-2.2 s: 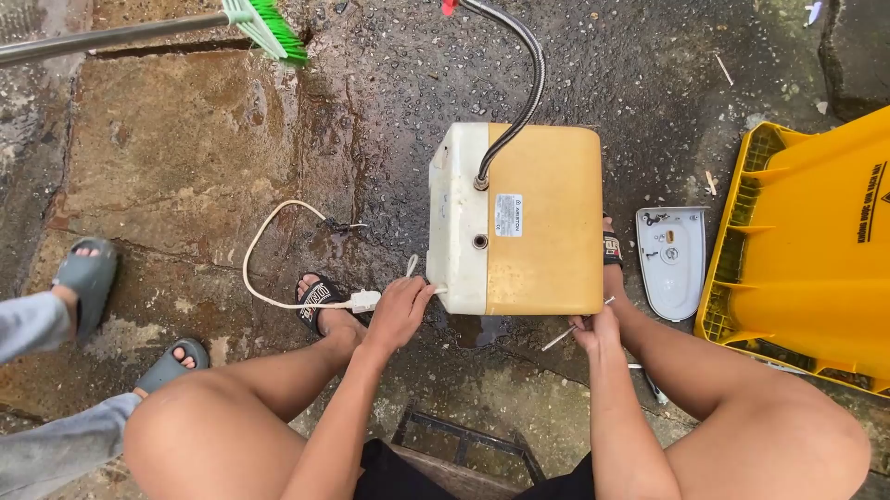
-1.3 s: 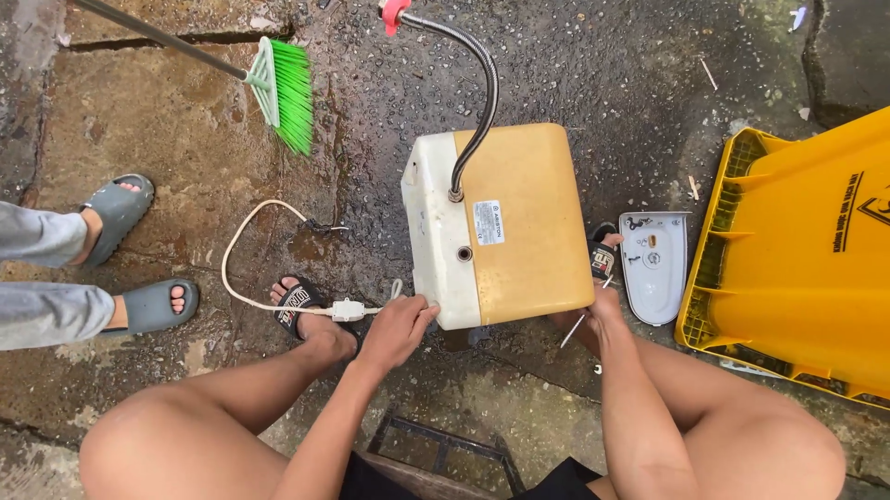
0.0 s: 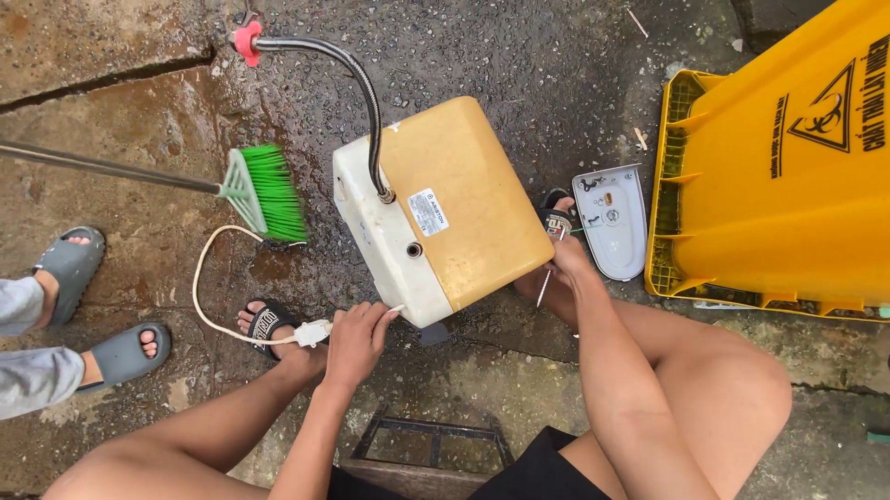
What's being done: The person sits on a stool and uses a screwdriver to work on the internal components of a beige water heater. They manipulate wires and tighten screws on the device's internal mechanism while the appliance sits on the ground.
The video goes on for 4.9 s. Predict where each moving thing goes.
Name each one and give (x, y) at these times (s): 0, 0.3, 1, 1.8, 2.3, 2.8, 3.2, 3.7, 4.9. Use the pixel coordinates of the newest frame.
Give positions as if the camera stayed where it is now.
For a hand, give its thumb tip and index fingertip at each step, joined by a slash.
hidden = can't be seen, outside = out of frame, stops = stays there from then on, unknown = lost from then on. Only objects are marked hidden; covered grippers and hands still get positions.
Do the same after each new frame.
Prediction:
beige water heater: (442, 211) (441, 209) (442, 211) (435, 206) (393, 210) (371, 207) (439, 188) (453, 169) (426, 160)
metal screwdriver shaft: (549, 271) (553, 268) (556, 275) (548, 280) hidden hidden hidden (414, 301) (409, 198)
white power cord with plug: (196, 300) (199, 301) (213, 307) (218, 325) stops
thin green wire: (578, 229) (578, 229) (578, 229) (578, 229) (556, 239) (474, 249) (496, 266) (465, 268) (448, 257)
left hand: (397, 312)/(384, 324) (396, 315)/(388, 324) (395, 310)/(384, 324) (431, 288)/(383, 257) (346, 267)/(311, 248) (277, 232)/(269, 221) (330, 202)/(336, 197) (381, 175)/(357, 164) (370, 221)/(392, 229)
right hand: (546, 230)/(542, 237) (542, 228)/(540, 236) (545, 237)/(540, 250) (543, 231)/(535, 250) (504, 255)/(487, 272) (418, 270)/(403, 279) (442, 266)/(427, 268) (419, 245)/(407, 250) (429, 192)/(430, 207)

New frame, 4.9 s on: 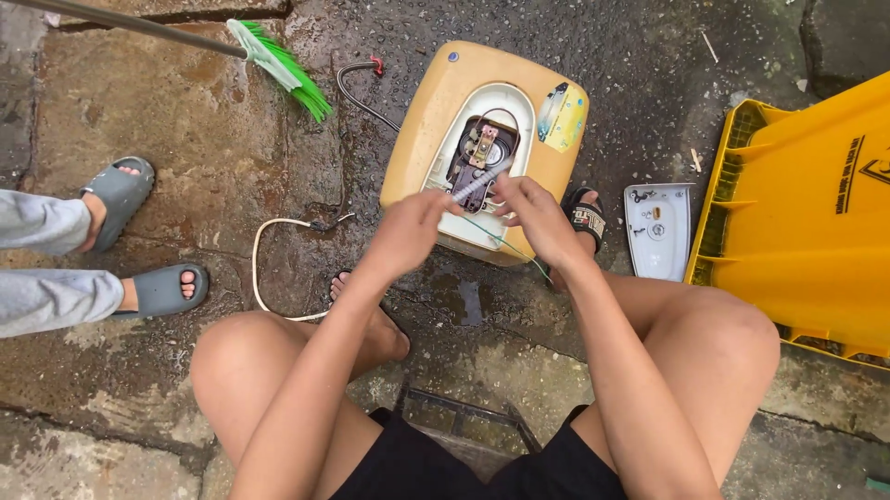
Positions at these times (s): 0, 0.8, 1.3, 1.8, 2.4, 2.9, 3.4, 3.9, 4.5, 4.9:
metal screwdriver shaft: (480, 182) (412, 135) (408, 135) (412, 138) (417, 133) (391, 191) (404, 204) (409, 199) stops
thin green wire: (508, 244) (459, 190) (430, 220) (446, 220) (501, 244) (547, 257) (473, 307) (477, 298) (477, 296) (480, 310)
left hand: (440, 199)/(457, 210) (426, 171)/(401, 173) (423, 152)/(393, 167) (429, 154)/(396, 173) (433, 149)/(400, 168) (427, 219)/(404, 230) (446, 225)/(425, 230) (449, 224)/(426, 225) (463, 234)/(431, 228) (463, 228)/(431, 226)
right hand: (503, 178)/(495, 194) (443, 197)/(461, 189) (450, 224)/(455, 234) (478, 226)/(484, 242) (525, 251)/(534, 259) (472, 246)/(475, 217) (467, 240)/(460, 261) (472, 247)/(465, 266) (478, 260)/(476, 267) (475, 254)/(480, 244)

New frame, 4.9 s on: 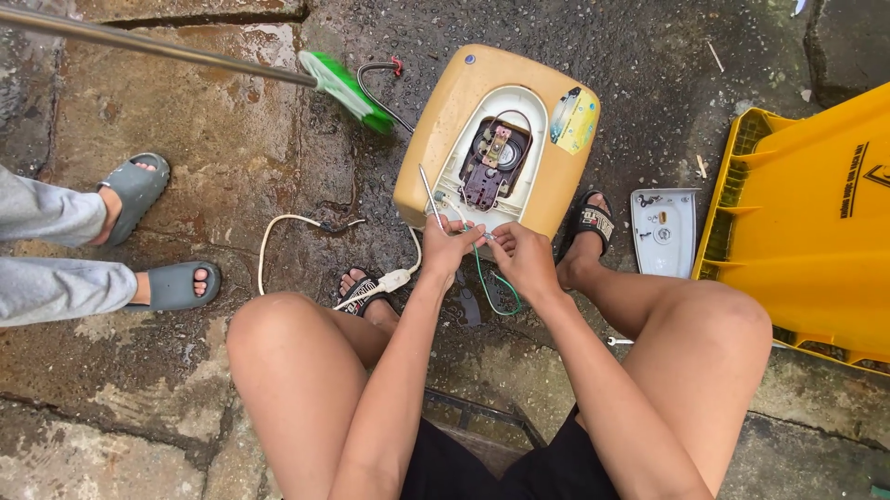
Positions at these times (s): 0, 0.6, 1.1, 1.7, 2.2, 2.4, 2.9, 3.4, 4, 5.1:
beige water heater: (496, 149) (496, 149) (496, 149) (496, 149) (496, 149) (496, 149) (491, 159) (487, 159) (509, 178) (527, 192)
metal screwdriver shaft: (432, 199) (430, 199) (429, 205) (435, 208) (415, 213) (414, 217) (417, 212) (380, 222) (374, 199) (402, 36)
thin green wire: (494, 303) (481, 313) (469, 317) (505, 303) (491, 287) (491, 280) (475, 248) stops
left hand: (479, 223)/(447, 221) (478, 226)/(447, 225) (475, 229)/(446, 228) (466, 219)/(456, 226) (457, 214)/(454, 232) (461, 212)/(457, 232) (448, 217)/(442, 245) (441, 216)/(409, 240) (438, 192)/(398, 211) (388, 71)/(420, 99)
right hand: (491, 247)/(496, 238) (494, 247)/(495, 241) (489, 252)/(493, 255) (501, 246)/(501, 247) (483, 235)/(484, 226) (485, 239)/(486, 229) (553, 152)/(561, 139) (524, 98)/(545, 71) (570, 138)/(603, 136) (613, 137)/(644, 92)

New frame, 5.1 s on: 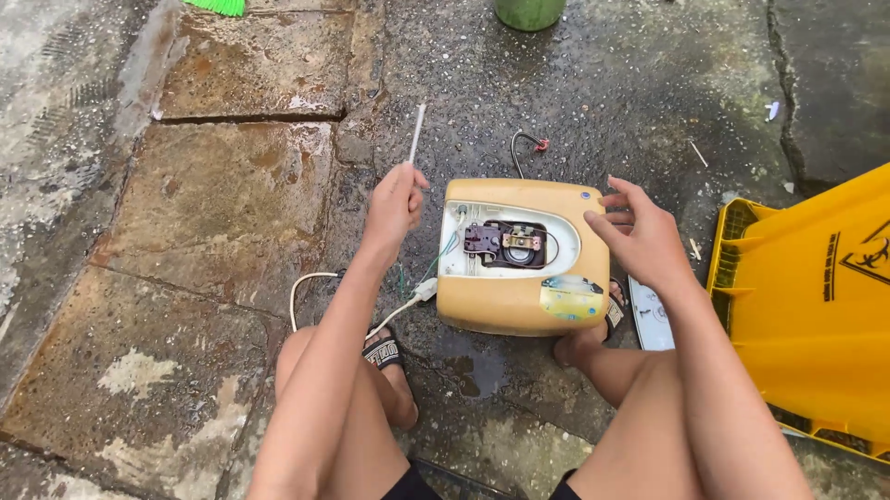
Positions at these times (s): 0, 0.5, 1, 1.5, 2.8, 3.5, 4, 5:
metal screwdriver shaft: (416, 139) (497, 251) (517, 253) (539, 241) (476, 201) (474, 209) (492, 215) (545, 162)
gray and navy screwdriver handle: hidden hidden (636, 448) (664, 410) (595, 248) (561, 264) (543, 264) (581, 233)
white power cord with plug: (292, 308) (292, 308) (292, 308) (292, 308) (292, 308) (292, 308) (292, 308) (291, 342)
thin green wire: (424, 268) (424, 268) (424, 268) (424, 268) (424, 268) (424, 268) (424, 268) (454, 270)
left hand: (403, 164)/(428, 186) (495, 277)/(499, 269) (521, 260)/(519, 249) (540, 237)/(542, 229) (508, 208)/(485, 197) (537, 241)/(539, 219) (510, 215)/(523, 221) (443, 248)/(443, 244)
right hand: (590, 221)/(615, 186) (735, 381)/(729, 369) (628, 462)/(642, 454) (653, 414)/(666, 407) (608, 246)/(611, 247) (589, 246)/(563, 269) (569, 243)/(546, 270) (595, 223)/(566, 222)

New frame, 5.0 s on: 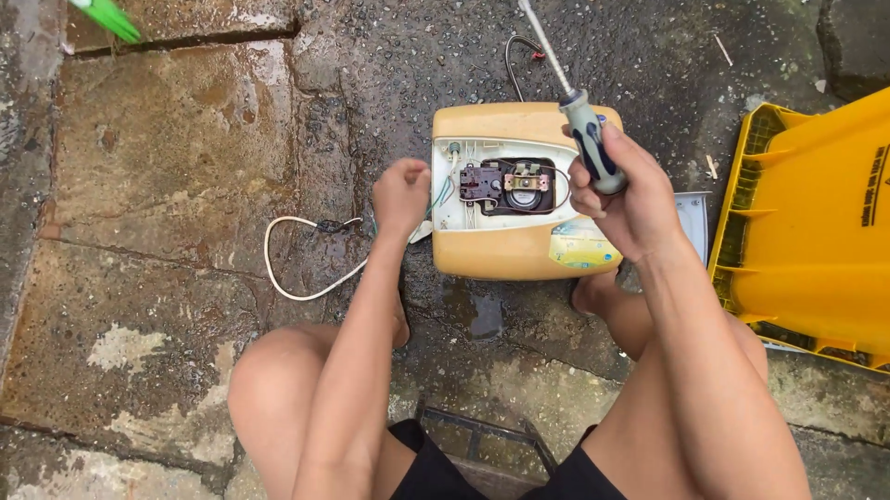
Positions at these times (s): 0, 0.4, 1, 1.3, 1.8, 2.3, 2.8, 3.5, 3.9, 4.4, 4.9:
metal screwdriver shaft: (547, 46) (572, 26) (596, 14) (722, 16) outside outside (702, 249) (652, 223) (665, 220) (763, 133) (468, 90)
gray and navy screwdriver handle: (592, 142) (613, 118) (623, 109) (706, 109) (863, 135) (818, 250) (680, 273) (656, 243) (660, 244) (739, 178) (520, 137)
white power cord with plug: (274, 285) (275, 277) (273, 277) (274, 276) (262, 266) (276, 272) stops
thin green wire: (439, 196) (446, 198) (442, 201) (440, 202) (436, 209) (430, 219) stops
small black screw: hidden hidden hidden hidden hidden hidden (650, 227) (650, 227) (653, 231) (702, 154) (493, 142)
left hand: (425, 171)/(424, 166) (445, 168)/(445, 175) (448, 168)/(446, 183) (448, 172)/(438, 187) (429, 167)/(431, 165) (584, 200)/(589, 173) (580, 214)/(579, 192) (575, 220)/(576, 190) (576, 226)/(577, 193) (592, 203)/(594, 160) (486, 147)/(489, 144)
right hand: (613, 128)/(573, 129) (634, 106)/(596, 108) (642, 106)/(612, 99) (728, 112)/(699, 89) (862, 141)/(872, 99) (823, 224)/(818, 231) (661, 258)/(662, 257) (646, 238)/(656, 239) (647, 244)/(649, 246) (687, 175)/(703, 165) (493, 165)/(505, 136)

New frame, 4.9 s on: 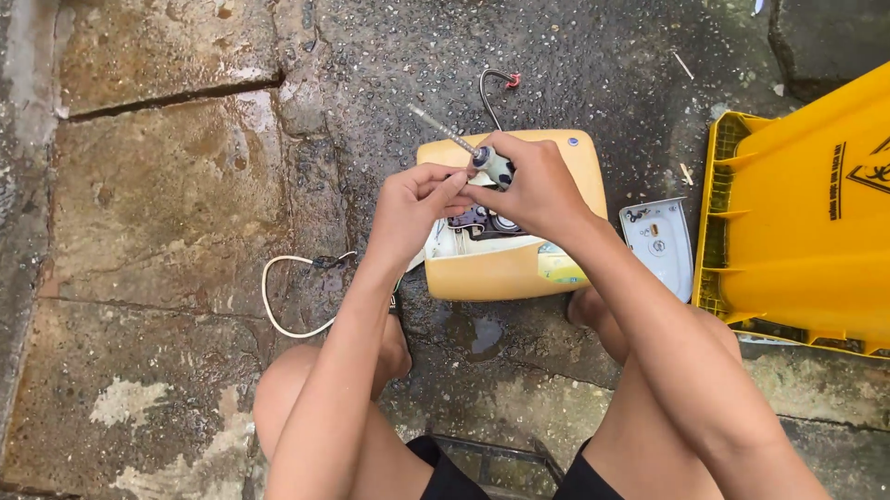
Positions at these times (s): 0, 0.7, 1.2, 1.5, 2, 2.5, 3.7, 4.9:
metal screwdriver shaft: (442, 129) (480, 142) (463, 173) (459, 174) (455, 184) (456, 173) (449, 169) (444, 164)
gray and navy screwdriver handle: (494, 167) (529, 148) (506, 165) (499, 166) (492, 167) (486, 169) (470, 163) (474, 144)
small black screw: (469, 174) (444, 185) (445, 186) (443, 184) (444, 185) (440, 182) stops
left hand: (464, 177)/(467, 174) (438, 189)/(437, 187) (439, 192)/(436, 192) (439, 190)/(435, 191) (441, 190)/(437, 191) (438, 187)/(435, 189) stops
right hand: (471, 193)/(479, 167) (539, 162)/(526, 135) (518, 174)/(507, 157) (509, 175)/(499, 158) (486, 187)/(476, 182) (490, 173)/(479, 166) (476, 176)/(473, 145) (474, 147)/(494, 132)

